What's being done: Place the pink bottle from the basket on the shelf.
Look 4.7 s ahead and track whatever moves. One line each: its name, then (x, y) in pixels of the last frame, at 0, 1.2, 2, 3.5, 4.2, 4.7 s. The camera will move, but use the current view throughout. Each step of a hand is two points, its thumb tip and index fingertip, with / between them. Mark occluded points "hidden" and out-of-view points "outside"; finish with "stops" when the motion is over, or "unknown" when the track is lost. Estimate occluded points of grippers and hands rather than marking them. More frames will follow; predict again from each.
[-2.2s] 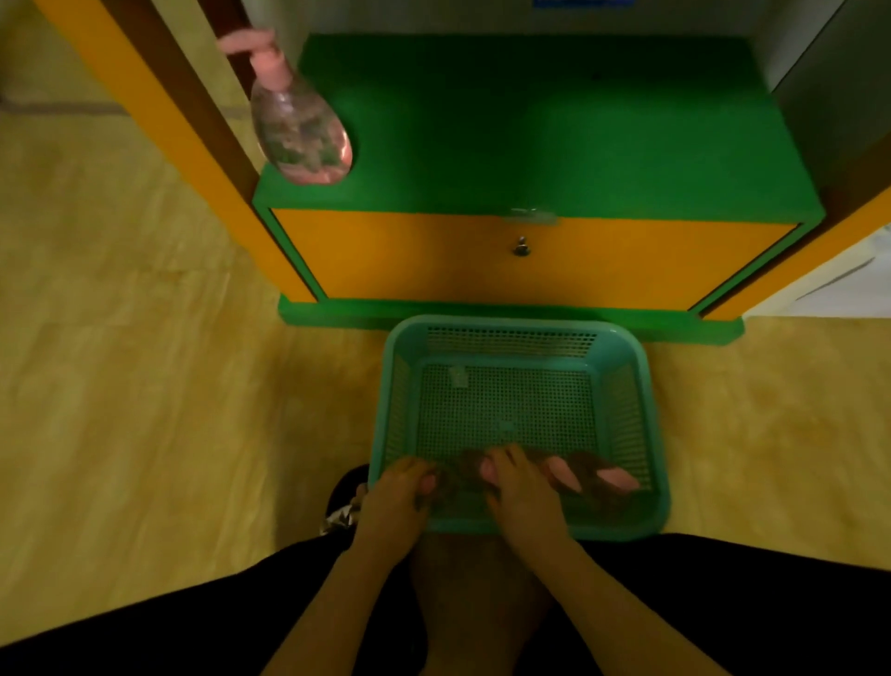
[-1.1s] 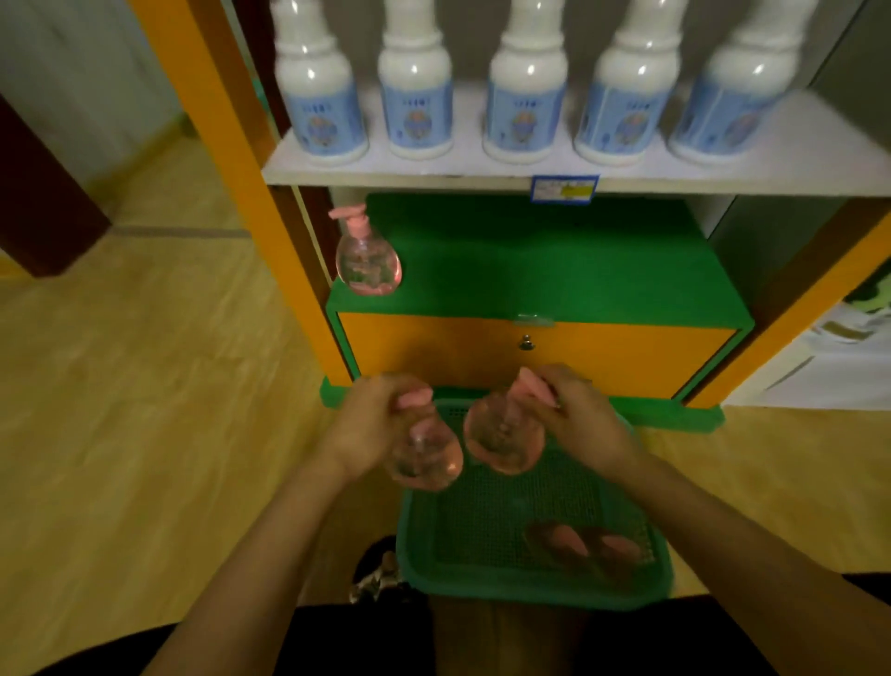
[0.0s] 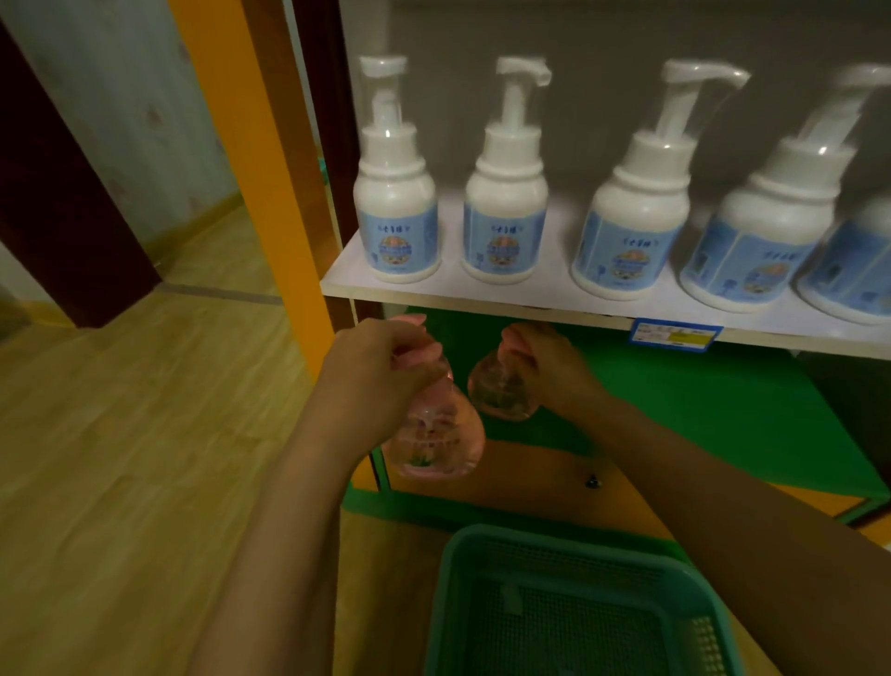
clear pink pump bottle: (433, 426) (635, 431) (605, 393) stops
clear pink pump bottle: hidden hidden hidden outside outside (696, 511)
clear pink pump bottle: hidden hidden hidden outside (710, 634) (751, 492)
left hand: (444, 351)/(444, 335) (581, 372)/(605, 396) (570, 382)/(592, 386) outside outside/(640, 586) (694, 484)/(658, 429)
right hand: (509, 346)/(507, 345) (636, 467)/(644, 424) (600, 421)/(605, 382) outside (741, 644)/(734, 588) (776, 490)/(771, 439)

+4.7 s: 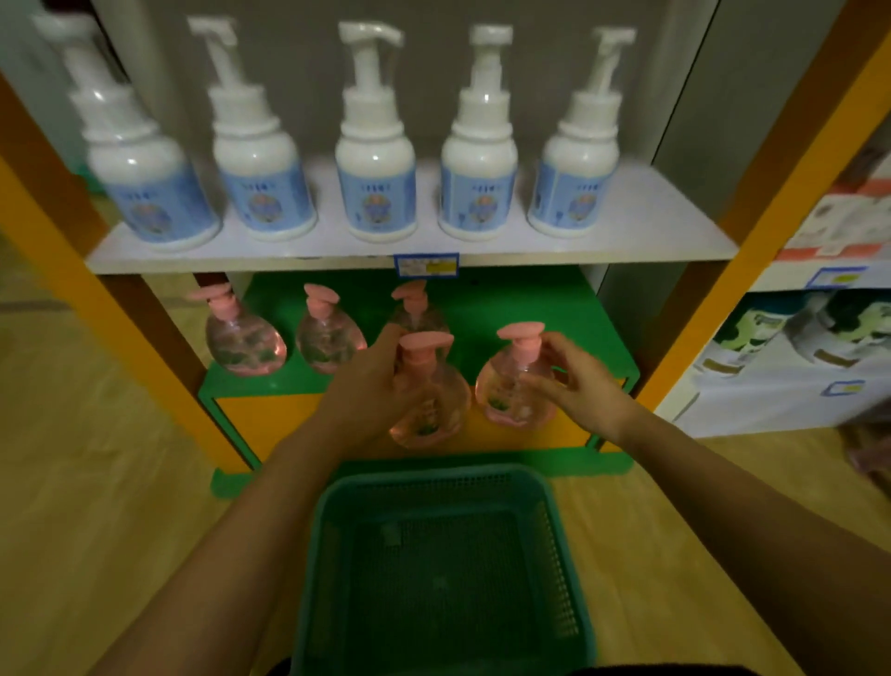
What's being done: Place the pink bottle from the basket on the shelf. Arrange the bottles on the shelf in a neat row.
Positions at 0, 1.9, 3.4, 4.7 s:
clear pink pump bottle: (427, 399) (572, 335) (574, 255) (574, 255)
clear pink pump bottle: (514, 385) (488, 327) stops
left hand: (440, 382)/(419, 346) (558, 332)/(565, 341) outside outside
right hand: (519, 378)/(518, 340) (574, 350)/(574, 311) outside outside

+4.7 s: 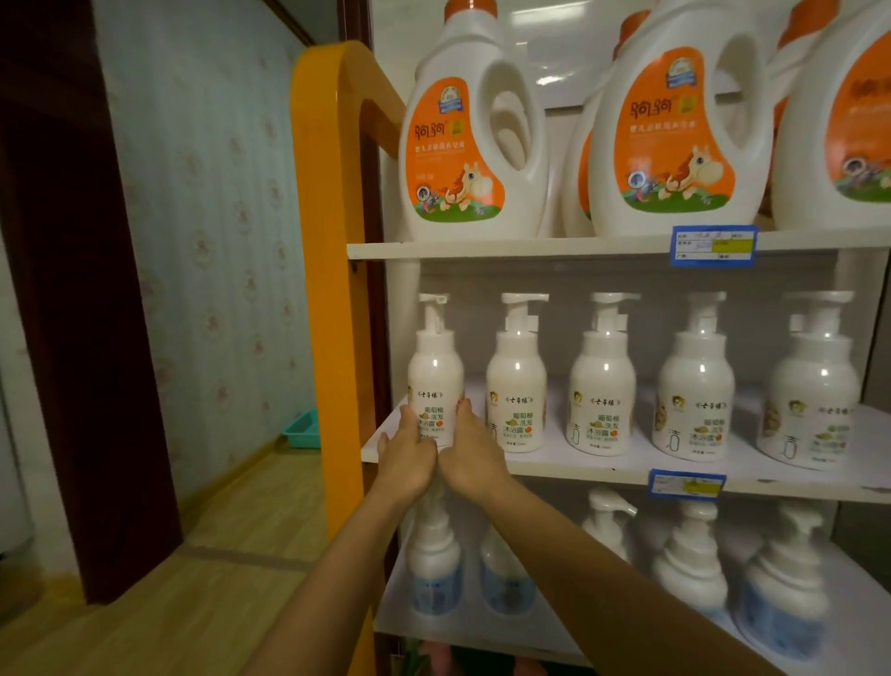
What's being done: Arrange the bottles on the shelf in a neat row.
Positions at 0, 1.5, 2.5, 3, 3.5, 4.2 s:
left hand: (433, 432)/(410, 395) (500, 426)/(514, 415) (594, 433)/(599, 396) (596, 441)/(600, 423) (599, 444)/(599, 421) (702, 445)/(680, 421)
right hand: (421, 443)/(449, 400) (540, 438)/(538, 402) (655, 442)/(651, 401) (634, 438)/(627, 415) (646, 445)/(638, 426) (724, 449)/(716, 409)

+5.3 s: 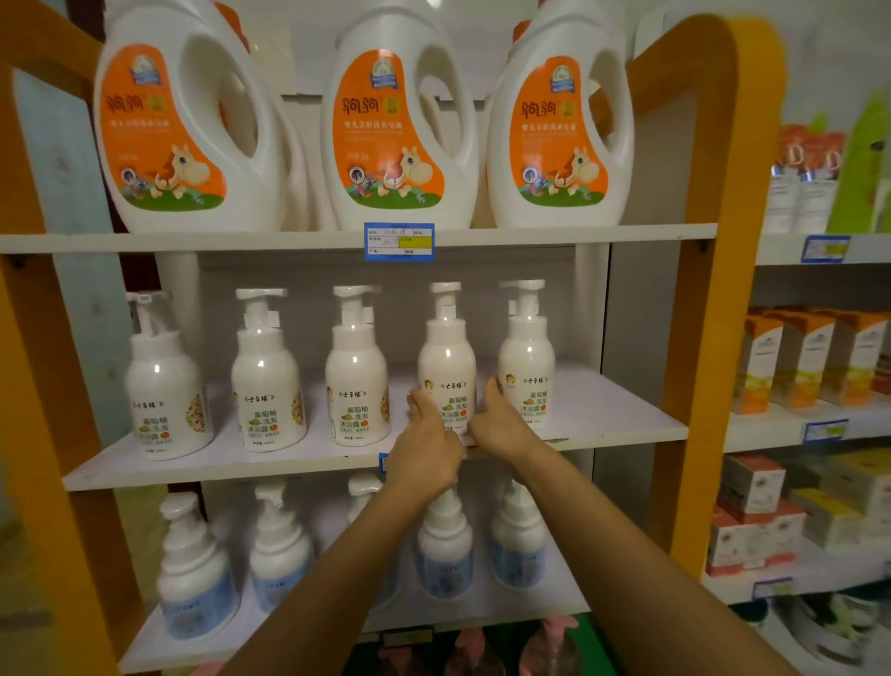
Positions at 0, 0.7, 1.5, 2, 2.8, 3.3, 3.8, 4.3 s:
left hand: (448, 431)/(417, 381) (538, 425)/(495, 383) (537, 430)/(514, 384) (380, 503)/(401, 480) (256, 606)/(258, 556) (264, 611)/(268, 554) (257, 629)/(251, 581) (365, 601)/(340, 547)
right hand: (469, 421)/(473, 398) (525, 410)/(551, 364) (529, 413)/(565, 367) (479, 502)/(467, 481) (286, 599)/(308, 540) (295, 584)/(306, 545) (349, 614)/(336, 588) (375, 583)/(376, 541)

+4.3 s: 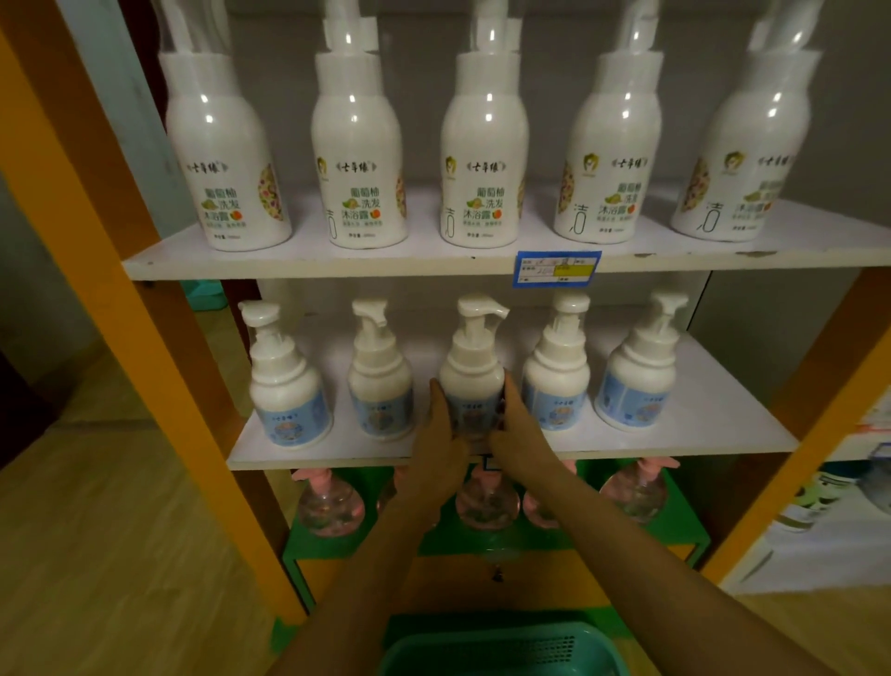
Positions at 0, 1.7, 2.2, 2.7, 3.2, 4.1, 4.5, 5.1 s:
white pump bottle with blue label: (639, 375) (639, 375) (639, 375) (639, 375) (639, 374) (656, 378) stops
left hand: (469, 425)/(436, 373) (576, 427)/(527, 368) (592, 420)/(528, 365) (570, 442)/(529, 381) (653, 419)/(614, 379) (662, 434)/(622, 378) (668, 438)/(626, 377) (536, 491)/(561, 478)
right hand: (479, 410)/(479, 369) (569, 415)/(580, 362) (562, 402)/(583, 358) (607, 448)/(599, 396) (655, 406)/(655, 363) (680, 423)/(673, 370) (669, 422)/(670, 368) (634, 475)/(620, 467)

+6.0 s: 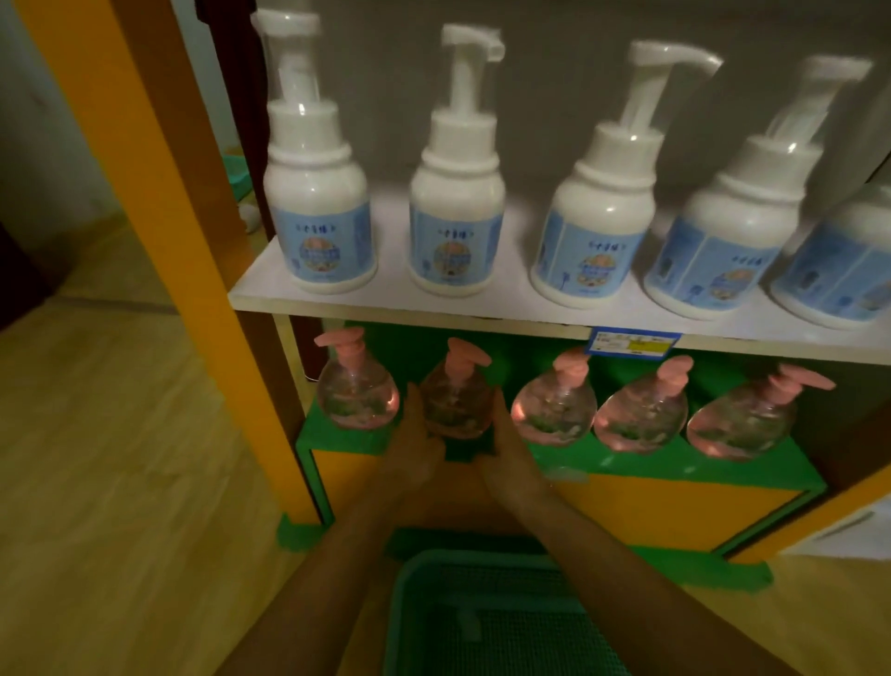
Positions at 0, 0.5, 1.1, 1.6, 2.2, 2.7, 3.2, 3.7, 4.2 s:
clear pink pump bottle: (642, 410) (642, 410) (642, 410) (642, 410) (642, 410) (642, 410) (671, 412) (681, 411) (688, 412)
left hand: (441, 438)/(423, 381) (448, 441)/(418, 380) (531, 456)/(534, 388) (537, 454)/(520, 386) (558, 451)/(530, 382) (660, 464)/(641, 384) (656, 464)/(638, 383) (669, 465)/(646, 382) (750, 485)/(768, 418)
right hand: (470, 447)/(487, 387) (475, 449)/(487, 387) (613, 477)/(608, 418) (578, 458)/(588, 384) (599, 440)/(594, 389) (698, 465)/(708, 406) (686, 463)/(693, 397) (690, 459)/(699, 393) (806, 489)/(815, 437)

